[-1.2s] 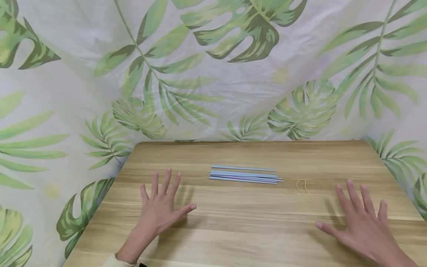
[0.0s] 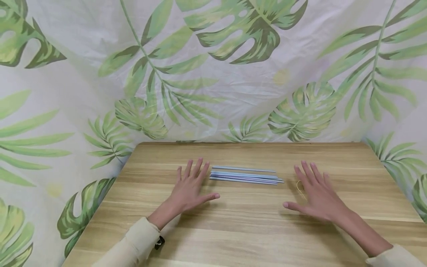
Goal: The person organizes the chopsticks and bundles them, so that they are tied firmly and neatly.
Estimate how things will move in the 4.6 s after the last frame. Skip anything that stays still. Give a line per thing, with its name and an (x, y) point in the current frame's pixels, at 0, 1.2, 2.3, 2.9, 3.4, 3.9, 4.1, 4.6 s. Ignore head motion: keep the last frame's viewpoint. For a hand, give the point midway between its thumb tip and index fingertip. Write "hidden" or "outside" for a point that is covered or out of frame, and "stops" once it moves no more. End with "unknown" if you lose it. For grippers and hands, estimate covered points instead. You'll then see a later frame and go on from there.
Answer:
bunch of light blue chopsticks: (246, 177) (247, 176) (248, 178) (249, 186) (250, 188) stops
left hand: (206, 177) (221, 166) (223, 177) (224, 181) (225, 186) (226, 185) (224, 186) (224, 189)
right hand: (281, 183) (254, 170) (254, 180) (257, 186) (258, 187) (258, 191) (258, 191) (259, 195)

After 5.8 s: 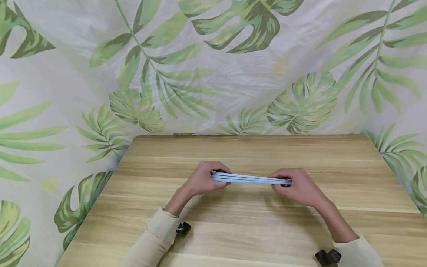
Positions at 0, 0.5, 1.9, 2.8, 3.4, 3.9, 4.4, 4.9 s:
bunch of light blue chopsticks: (252, 179) (252, 176) (254, 177) (255, 176) (256, 176) (253, 168) stops
left hand: (222, 179) (223, 174) (231, 178) (236, 179) (233, 177) (228, 172) stops
right hand: (261, 183) (261, 180) (257, 180) (254, 179) (256, 173) (267, 163) (267, 166) (266, 168)

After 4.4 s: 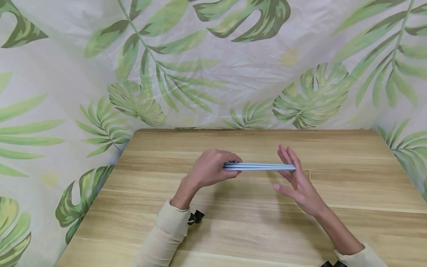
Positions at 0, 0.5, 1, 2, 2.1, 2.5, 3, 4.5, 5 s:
bunch of light blue chopsticks: (258, 167) (258, 168) (258, 168) (257, 170) (257, 171) (257, 171) (258, 172) (263, 176) (258, 169)
yellow rubber band: (309, 175) (309, 175) (309, 175) (309, 175) (309, 175) (309, 182) (309, 182) (302, 184) (290, 183)
left hand: (232, 169) (232, 170) (232, 170) (231, 172) (231, 173) (230, 173) (231, 173) (237, 177) (235, 171)
right hand: (272, 164) (271, 166) (277, 167) (305, 169) (303, 169) (298, 173) (296, 172) (288, 170) (276, 172)

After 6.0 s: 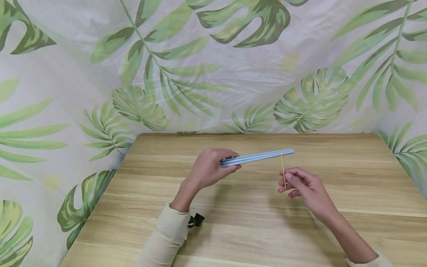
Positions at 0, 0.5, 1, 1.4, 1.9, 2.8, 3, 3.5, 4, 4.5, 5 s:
bunch of light blue chopsticks: (257, 156) (256, 155) (256, 160) (257, 156) (258, 164) (261, 174) (261, 174) (260, 169) (260, 162) (257, 158) (257, 158)
yellow rubber band: (284, 171) (280, 173) (279, 178) (284, 175) (290, 180) (291, 180) (289, 182) (290, 180) (290, 173) (285, 173) (283, 175)
left hand: (232, 163) (231, 163) (233, 167) (233, 163) (234, 170) (235, 178) (235, 177) (235, 174) (236, 169) (234, 165) (233, 165)
right hand: (273, 175) (267, 183) (264, 180) (268, 175) (274, 171) (273, 178) (272, 181) (277, 176) (282, 168) (273, 175) (266, 187)

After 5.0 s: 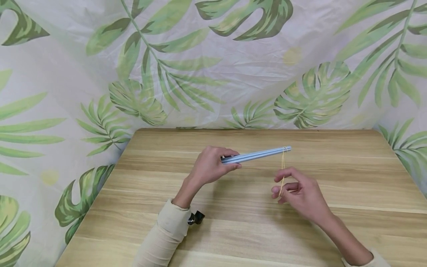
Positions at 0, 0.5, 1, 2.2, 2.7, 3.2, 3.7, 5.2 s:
bunch of light blue chopsticks: (256, 154) (258, 154) (258, 159) (262, 173) (266, 174) (267, 177) (266, 174) (262, 172)
yellow rubber band: (283, 172) (290, 173) (294, 174) (293, 181) (294, 181) (294, 183) (293, 179) (283, 174)
left hand: (232, 162) (233, 161) (233, 165) (235, 174) (238, 174) (240, 177) (239, 175) (236, 174)
right hand: (265, 184) (276, 175) (281, 165) (278, 178) (280, 179) (283, 181) (279, 178) (278, 175)

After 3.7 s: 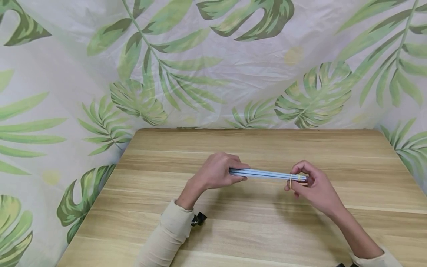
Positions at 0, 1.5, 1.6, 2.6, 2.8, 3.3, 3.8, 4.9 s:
yellow rubber band: (294, 179) (284, 174) (285, 176) (279, 173) (278, 173) (278, 178) (276, 172) (273, 171)
right hand: (280, 178) (279, 175) (277, 176) (276, 175) (275, 174) (265, 178) (274, 172) (264, 171)

